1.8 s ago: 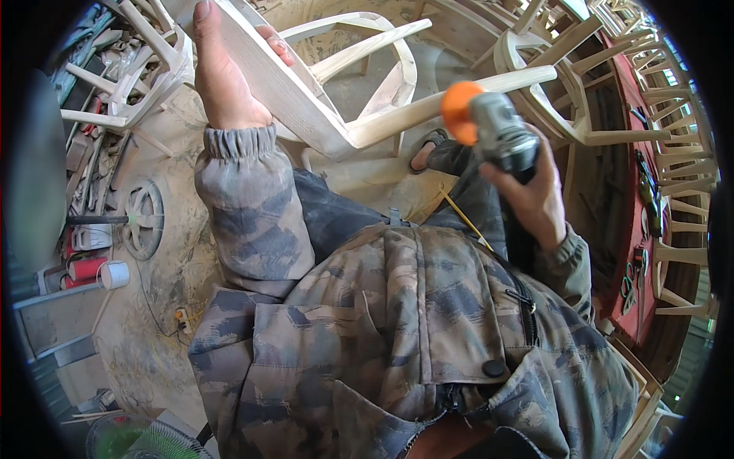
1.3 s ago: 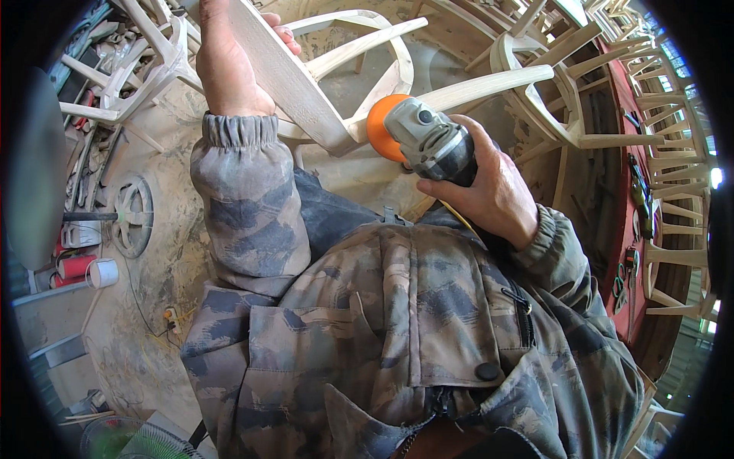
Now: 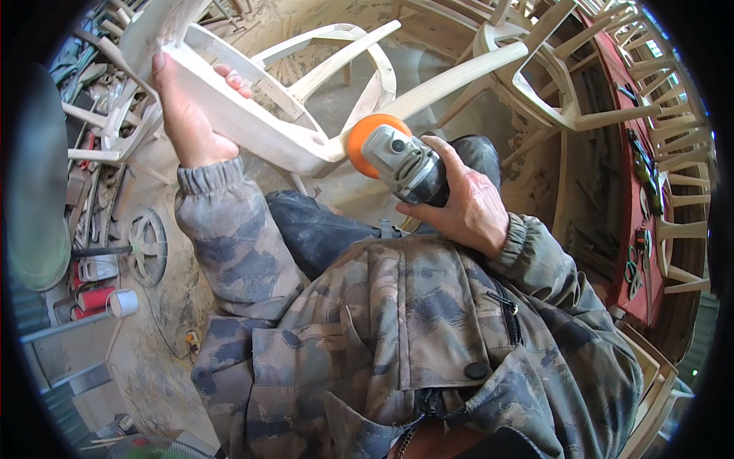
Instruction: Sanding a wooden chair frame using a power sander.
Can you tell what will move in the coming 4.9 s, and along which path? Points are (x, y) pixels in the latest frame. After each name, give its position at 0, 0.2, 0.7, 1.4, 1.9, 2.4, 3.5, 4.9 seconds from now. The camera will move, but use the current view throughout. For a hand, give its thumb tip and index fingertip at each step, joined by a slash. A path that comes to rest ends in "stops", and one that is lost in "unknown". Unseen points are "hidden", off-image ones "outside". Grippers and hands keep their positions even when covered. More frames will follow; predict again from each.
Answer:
pale wooden chair frame: (281, 109) (274, 109) (276, 111) (273, 112) (267, 119) (254, 130) (277, 109) (275, 112)
power sander with orange disc: (401, 163) (451, 129) (399, 157) (496, 101) (424, 106) (366, 140) (475, 28) (588, 174)
left hand: (162, 55)/(206, 53) (165, 52)/(203, 51) (156, 55)/(193, 52) (150, 87)/(190, 82) (139, 102)/(173, 92) (135, 90)/(178, 56) (145, 95)/(180, 85) (135, 103)/(177, 87)
right hand: (411, 205)/(433, 138) (453, 169)/(482, 117) (403, 199)/(428, 130) (486, 134)/(515, 95) (425, 160)/(446, 84) (385, 183)/(391, 103) (456, 64)/(484, 28) (588, 171)/(591, 166)

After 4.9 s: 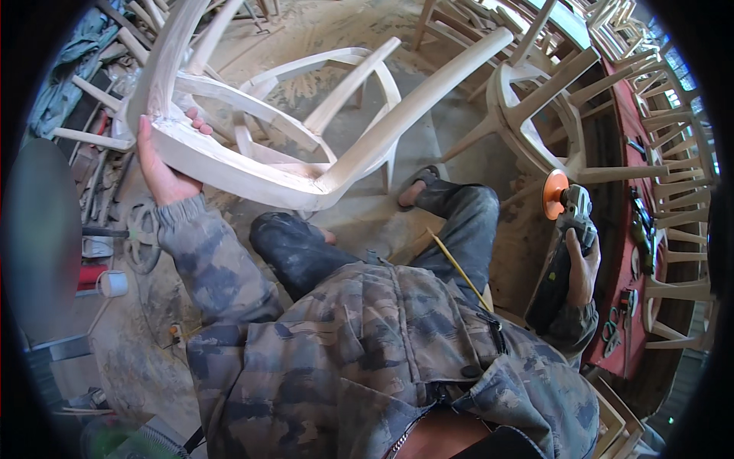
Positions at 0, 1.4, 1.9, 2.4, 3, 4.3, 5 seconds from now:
pale wooden chair frame: (270, 143) (418, 139) (393, 148) (454, 137) (397, 110) (319, 107) (291, 105)
power sander with orange disc: (570, 229) (455, 198) hidden hidden (445, 181) (459, 164) (458, 146)
left hand: (141, 120)/(182, 106) (460, 235)/(416, 147) (430, 247)/(420, 177) (483, 250)/(442, 151) (376, 185)/(340, 125) (177, 145)/(199, 106) (168, 137)/(204, 114)
right hand: (570, 227)/(574, 221) (449, 224)/(462, 186) (469, 178)/(487, 157) (426, 203)/(437, 172) (447, 208)/(465, 175) (449, 198)/(475, 159) (452, 184)/(482, 152)

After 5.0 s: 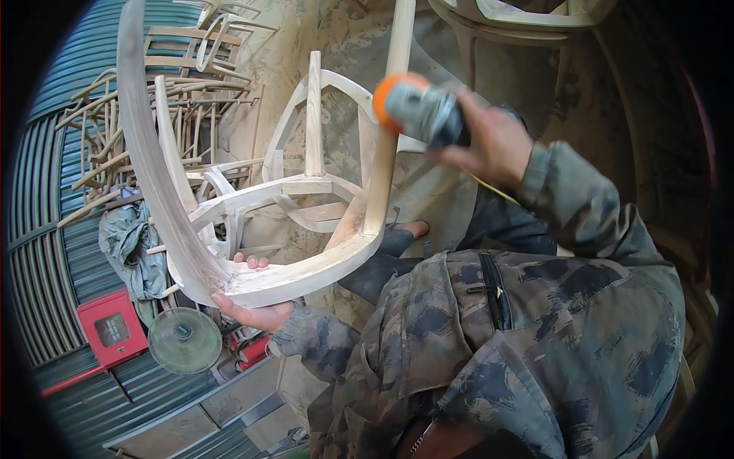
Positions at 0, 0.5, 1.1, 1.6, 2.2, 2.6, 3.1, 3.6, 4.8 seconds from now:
pale wooden chair frame: (281, 193) (288, 188) (272, 193) (270, 197) (270, 200) (273, 200) (258, 187) (259, 183) (216, 181)
power sander with orange disc: (424, 112) (422, 59) (373, 173) (376, 178) (363, 167) (491, 80) (498, 100) (504, 98) (505, 95)
left hand: (220, 284)/(237, 243) (212, 283)/(214, 246) (209, 277)/(212, 246) (213, 275)/(219, 245) (218, 279)/(222, 248) (221, 272)/(235, 244) (243, 248)/(238, 255) (236, 256)/(245, 249) (161, 195)/(173, 190)
right hand: (448, 154)/(456, 94) (431, 103)/(438, 47) (404, 199)/(385, 137) (400, 205)/(381, 145) (392, 194)/(368, 137) (496, 60)/(474, 69) (508, 69)/(479, 76) (517, 65)/(485, 73) (511, 55)/(485, 78)

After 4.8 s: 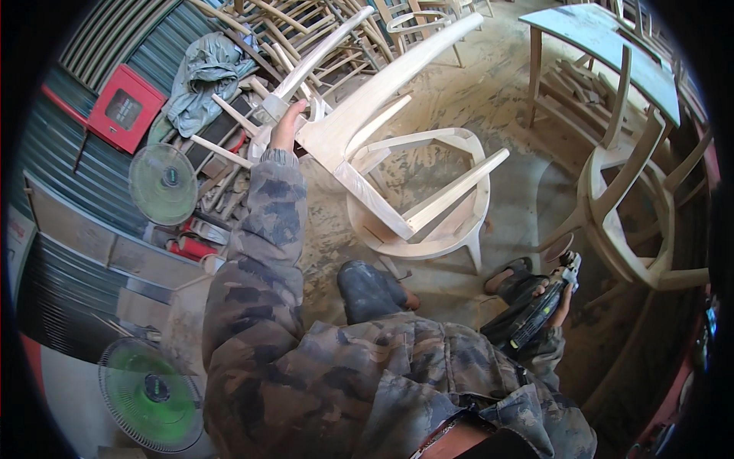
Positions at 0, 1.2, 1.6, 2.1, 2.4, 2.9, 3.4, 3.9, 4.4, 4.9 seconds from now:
pale wooden chair frame: (344, 143) (359, 157) (363, 155) (365, 155) (362, 155) (366, 157) (364, 164) (373, 163) (364, 159) (354, 143)
power sander with orange disc: (548, 296) (409, 172) (485, 110) (471, 104) (463, 112) (473, 102) (416, 154) (487, 78) (408, 150) (552, 219)
left hand: (299, 101)/(303, 104) (311, 126)/(318, 128) (313, 127)/(318, 128) (312, 128)/(316, 128) (315, 124)/(323, 127) (316, 126)/(325, 129) (302, 124)/(315, 126) (306, 127)/(322, 132) (297, 137)/(311, 134) (285, 109)/(296, 105)
right hand: (573, 281)/(549, 278) (410, 212)/(435, 148) (463, 142)/(499, 108) (460, 139)/(492, 104) (448, 147)/(484, 108) (456, 138)/(492, 97) (411, 195)/(441, 132) (470, 104)/(502, 78) (412, 188)/(439, 130) (567, 205)/(547, 197)

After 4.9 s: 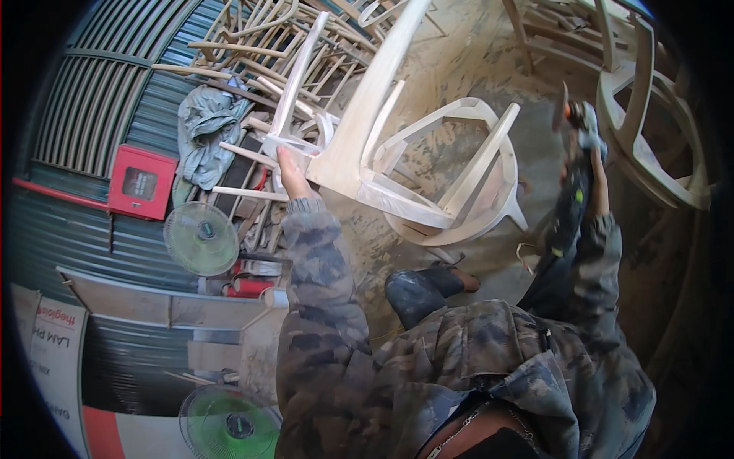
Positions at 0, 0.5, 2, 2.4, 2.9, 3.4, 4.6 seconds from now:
pale wooden chair frame: (356, 155) (363, 170) (365, 139) (370, 137) (364, 185) (350, 216) (439, 180)
power sander with orange disc: (579, 166) (576, 229) (584, 221) (583, 226) (583, 227) (601, 231) (662, 295)
left hand: (276, 148)/(288, 139) (340, 191)/(333, 189) (368, 142)/(368, 148) (378, 163)/(383, 169) (382, 241)/(395, 238) (329, 237)/(358, 241) (442, 173)/(444, 172)
right hand: (589, 146)/(567, 144) (599, 206)/(573, 200) (604, 209)/(576, 201) (606, 214)/(577, 208) (606, 206)/(577, 204) (627, 219)/(602, 209) (682, 292)/(662, 267)

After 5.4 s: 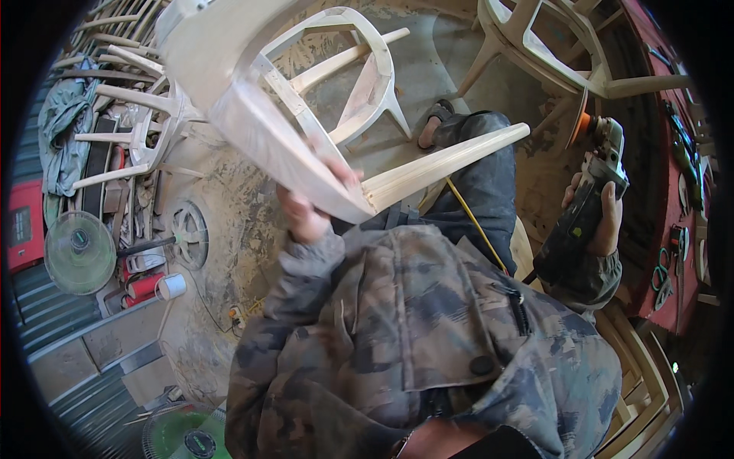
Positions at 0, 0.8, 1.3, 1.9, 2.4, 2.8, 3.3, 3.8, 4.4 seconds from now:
pale wooden chair frame: (292, 126) (304, 138) (329, 130) (304, 121) (210, 177) (215, 125) (251, 169) (271, 195) hidden
power sander with orange disc: (591, 195) (585, 186) (558, 184) (533, 177) (511, 123) (518, 91) (616, 120) (486, 169) (418, 195)
left hand: (295, 180)/(318, 132) (386, 228)/(360, 184) (313, 248)/(317, 186) (175, 147)/(295, 85) (104, 330)/(156, 162) (136, 281)/(171, 144) (189, 295)/(220, 140) (221, 323)/(243, 146) unknown
right hand: (610, 183)/(587, 161) (607, 181)/(580, 157) (587, 173)/(565, 161) (564, 167)/(542, 154) (546, 105)/(518, 93) (556, 80)/(526, 66) (650, 113)/(620, 87) (483, 211)/(508, 146) (427, 235)/(439, 167)

